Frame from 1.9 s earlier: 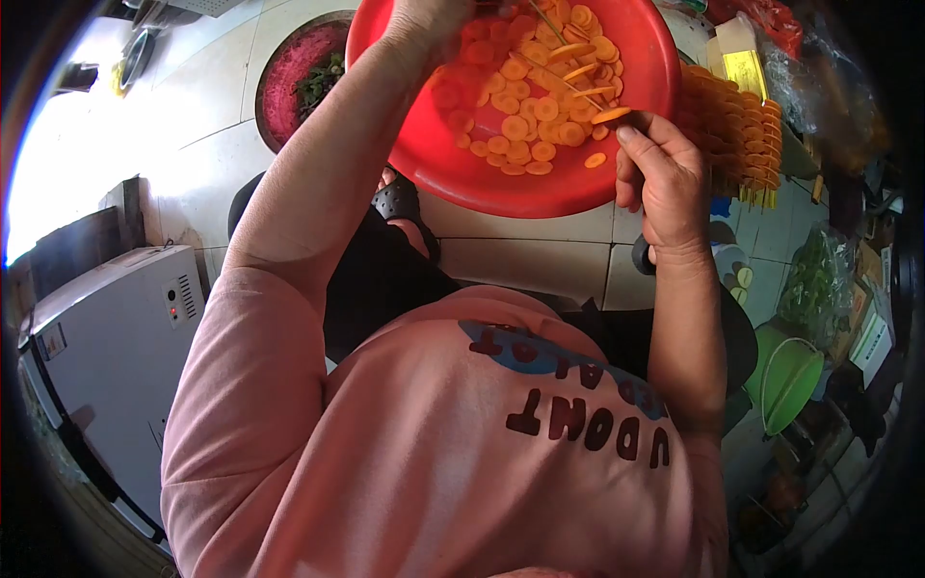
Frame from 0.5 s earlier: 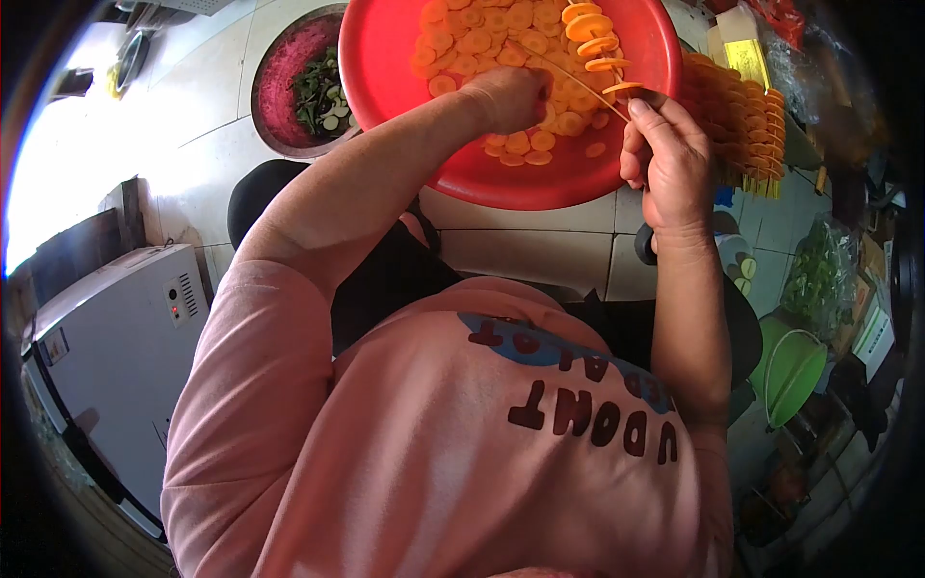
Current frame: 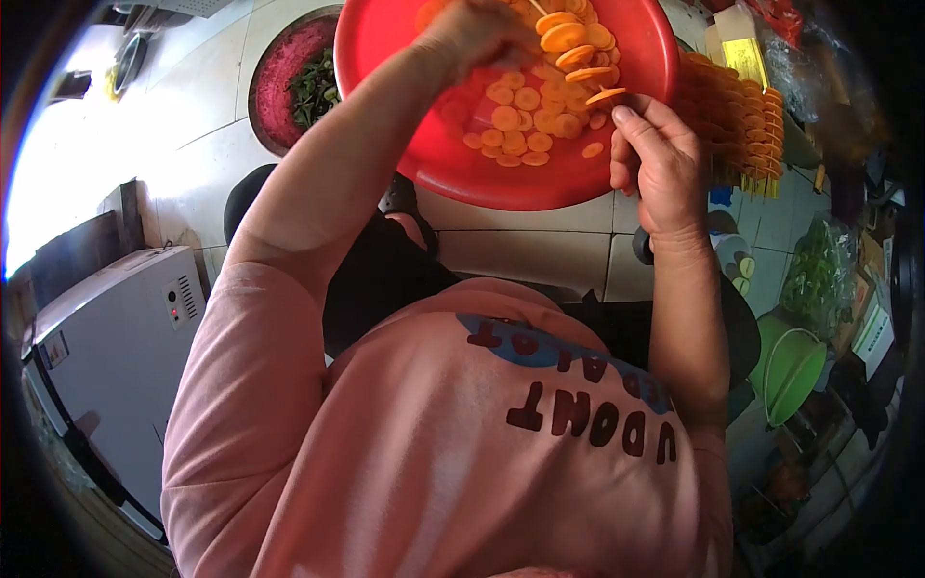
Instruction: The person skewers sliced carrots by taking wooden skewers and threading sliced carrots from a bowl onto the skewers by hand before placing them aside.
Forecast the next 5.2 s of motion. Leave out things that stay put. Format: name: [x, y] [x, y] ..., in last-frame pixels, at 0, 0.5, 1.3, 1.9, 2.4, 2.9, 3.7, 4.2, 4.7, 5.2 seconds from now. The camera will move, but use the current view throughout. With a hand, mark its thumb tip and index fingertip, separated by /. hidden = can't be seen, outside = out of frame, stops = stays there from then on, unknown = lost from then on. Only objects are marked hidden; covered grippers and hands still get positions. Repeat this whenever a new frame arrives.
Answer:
wooden skewer with carrot slices: [565, 39] [550, 36] [554, 40] [571, 39] [567, 40] [562, 52] [562, 51] [597, 42] stops
round carrot slice: hidden hidden hidden [555, 8] [549, 10] [550, 27] [549, 20] [585, 10] stops
left hand: [529, 50]/[533, 49] outside outside [536, 15]/[545, 3] [534, 16]/[543, 8] [533, 31]/[542, 30] [540, 21]/[554, 17] [518, 91]/[521, 84] [537, 122]/[547, 115] [547, 135]/[551, 118]
right hand: [625, 108]/[609, 106] [621, 114]/[601, 108] [617, 119]/[600, 115] [627, 112]/[610, 111] [618, 110]/[603, 106] [607, 114]/[594, 112] [608, 118]/[593, 116] [636, 107]/[622, 110] stops

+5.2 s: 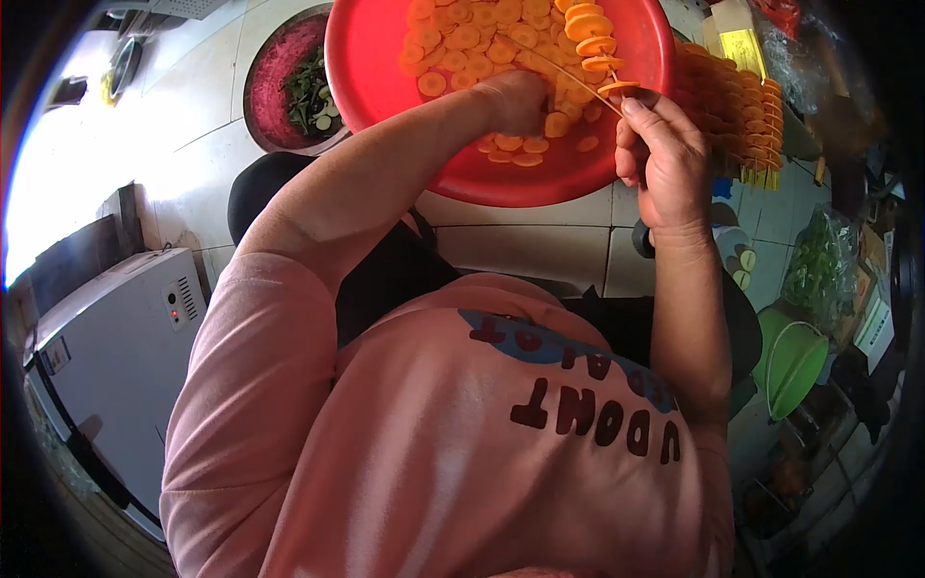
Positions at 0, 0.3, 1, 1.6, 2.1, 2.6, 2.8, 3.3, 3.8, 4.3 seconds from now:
wooden skewer with carrot slices: [593, 36] [587, 37] [567, 36] [541, 37] [539, 42] [534, 46] [546, 44] [559, 35] [576, 32] [565, 34]
round carrot slice: [572, 4] [572, 5] [548, 7] [522, 8] [518, 11] [513, 16] [526, 12] [549, 13] [565, 7] [552, 7]
round carrot slice: hidden hidden [508, 72] outside outside outside outside outside hidden hidden
left hand: [540, 129]/[544, 111] [524, 104]/[513, 101] [512, 78]/[509, 65] outside outside outside outside outside [455, 4]/[449, 10] [467, 68]/[469, 63]
right hand: [634, 101]/[618, 102] [631, 102]/[613, 101] [617, 106]/[601, 104] [603, 112]/[586, 108] [604, 116]/[587, 115] [603, 121]/[585, 120] [607, 120]/[589, 119] [617, 115]/[599, 110] [626, 106]/[607, 103] [618, 108]/[601, 107]

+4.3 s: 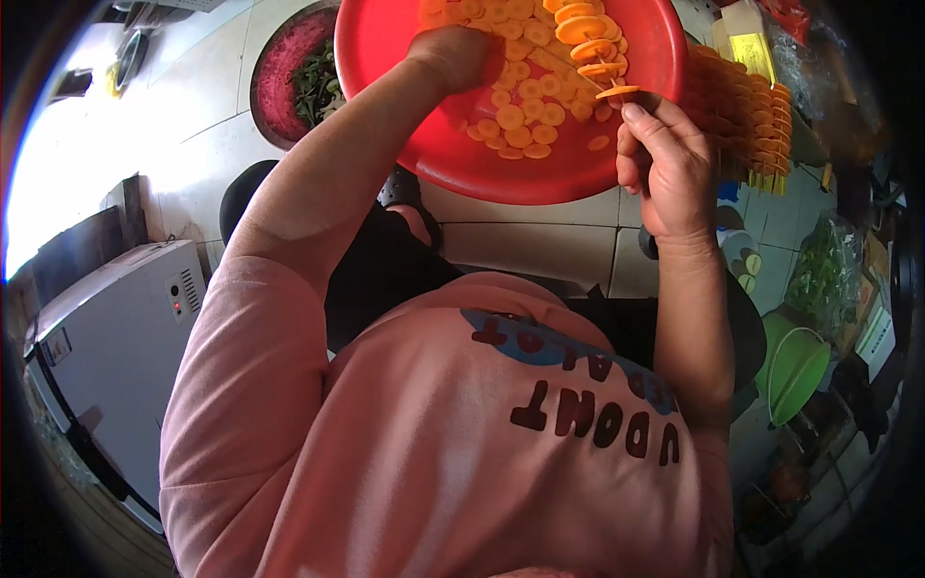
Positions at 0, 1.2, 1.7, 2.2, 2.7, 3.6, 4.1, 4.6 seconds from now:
wooden skewer with carrot slices: [584, 32] [570, 37] [568, 38] [552, 42] [549, 40] [570, 38] [570, 34] hidden
round carrot slice: [571, 4] [552, 8] [550, 9] [532, 9] [528, 7] [553, 6] [555, 5] hidden
left hand: [481, 64]/[483, 58] [478, 67]/[478, 61] [513, 91]/[512, 85] outside outside outside outside [483, 55]/[486, 49]
right hand: [635, 107]/[617, 106] [623, 110]/[607, 105] [621, 111]/[606, 106] [615, 117]/[596, 110] [613, 117]/[596, 118] [623, 114]/[609, 108] [627, 110]/[611, 105] unknown

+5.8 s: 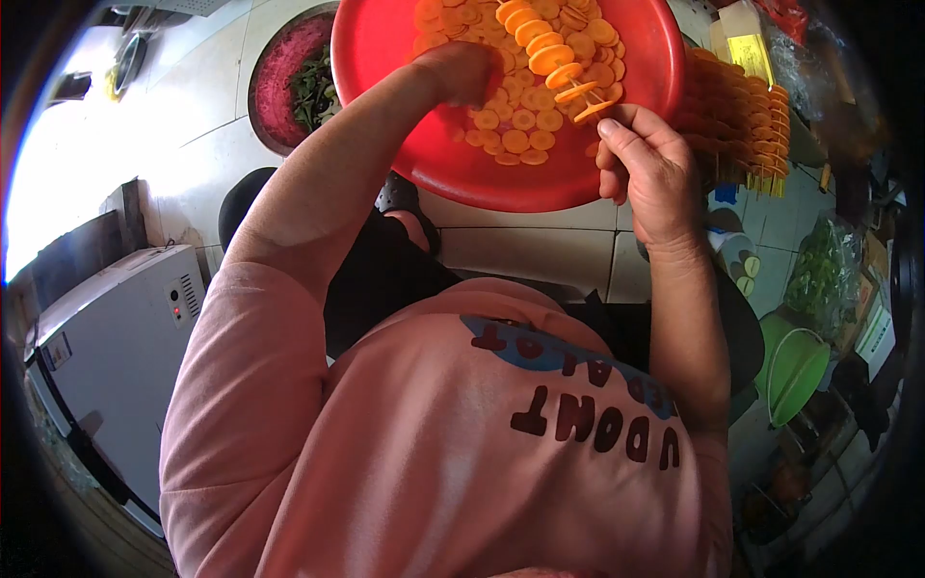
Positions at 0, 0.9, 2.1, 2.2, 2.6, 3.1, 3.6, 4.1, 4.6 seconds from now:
wooden skewer with carrot slices: [551, 59] [541, 67] [531, 77] [532, 79] [530, 83] [527, 92] [526, 97] stops
round carrot slice: [532, 32] [524, 40] [519, 50] [519, 51] [521, 57] [520, 67] [522, 72] stops
round carrot slice: [522, 20] [512, 29] [512, 37] [512, 38] [515, 44] [516, 55] [519, 61] stops
round carrot slice: [510, 9] [503, 19] [505, 27] [505, 29] [511, 34] [513, 45] [516, 51] stops
left hand: [476, 96]/[485, 84] [486, 19]/[495, 19] [495, 21]/[501, 26] [496, 23]/[502, 26] [501, 32]/[505, 38] [507, 46]/[511, 51] [508, 52]/[509, 55] stops
right hand: [609, 120]/[594, 121] [599, 127]/[585, 130] [569, 146]/[566, 143] [569, 147]/[566, 144] [562, 150]/[565, 141] [554, 153]/[558, 146] [551, 156]/[556, 152] unknown

